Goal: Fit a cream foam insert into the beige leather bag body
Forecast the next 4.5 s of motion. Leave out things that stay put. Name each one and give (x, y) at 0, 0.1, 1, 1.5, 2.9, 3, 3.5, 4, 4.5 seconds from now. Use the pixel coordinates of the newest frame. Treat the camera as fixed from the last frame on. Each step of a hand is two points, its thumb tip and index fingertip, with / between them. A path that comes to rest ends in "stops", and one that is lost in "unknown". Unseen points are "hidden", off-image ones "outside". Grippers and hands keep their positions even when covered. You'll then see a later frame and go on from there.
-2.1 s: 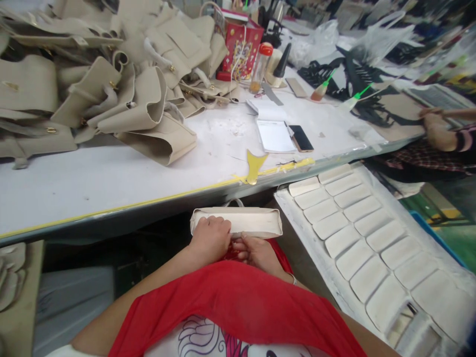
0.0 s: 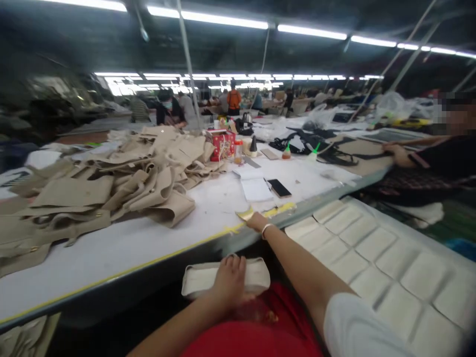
yellow plastic scraper: hidden (253, 218) (275, 269) (278, 270) (290, 269) (299, 290) (289, 300) (280, 303) (271, 302)
left hand: (258, 296)/(244, 258) (264, 295)/(250, 258) (264, 294)/(254, 257) (265, 298)/(258, 253) (267, 293)/(259, 259) (265, 289)/(258, 260) (258, 287)/(256, 256) (256, 290)/(257, 254) (254, 288)/(254, 260)

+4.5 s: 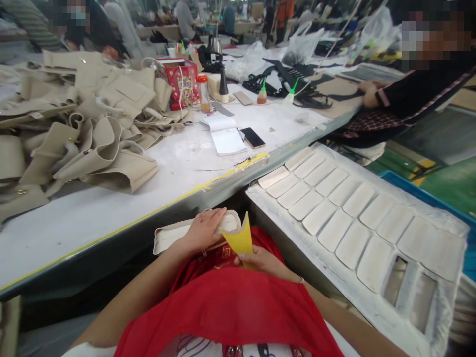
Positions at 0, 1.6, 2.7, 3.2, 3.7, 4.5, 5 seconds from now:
yellow plastic scraper: (241, 241) (248, 202) (203, 201) (178, 214) (166, 219) (174, 224) (181, 221)
left hand: (227, 233)/(226, 210) (235, 235)/(228, 210) (162, 230)/(161, 218) (148, 237)/(155, 226) (150, 236)/(154, 224) (148, 231)/(158, 231) (156, 228)/(164, 223)
right hand: (241, 248)/(239, 250) (235, 207)/(233, 205) (202, 203)/(204, 201) (161, 216)/(173, 216) (143, 227)/(159, 222) (150, 227)/(165, 225) (159, 224)/(174, 222)

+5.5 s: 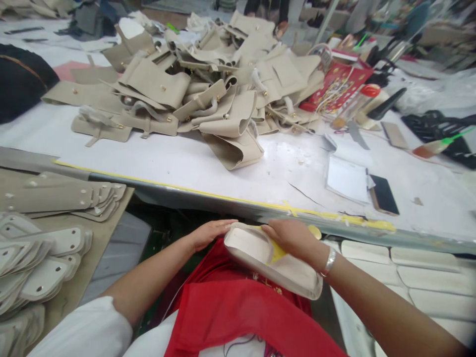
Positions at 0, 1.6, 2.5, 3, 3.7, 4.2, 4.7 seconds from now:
beige leather bag body with cream insert: (273, 261) (283, 261) (286, 260) (276, 263) stops
yellow plastic scraper: (283, 244) (233, 267) (233, 266) (220, 267) (255, 277) (313, 194) (321, 198)
left hand: (233, 226)/(239, 222) (230, 214)/(251, 223) (246, 214)/(253, 228) (260, 237)/(258, 228) (230, 214)/(237, 218) (239, 235)/(237, 226) (245, 236)/(241, 230)
right hand: (262, 227)/(272, 235) (237, 259)/(237, 267) (240, 257)/(237, 260) (229, 261)/(224, 270) (272, 271)/(266, 292) (321, 192)/(320, 199) (332, 283)/(324, 277)

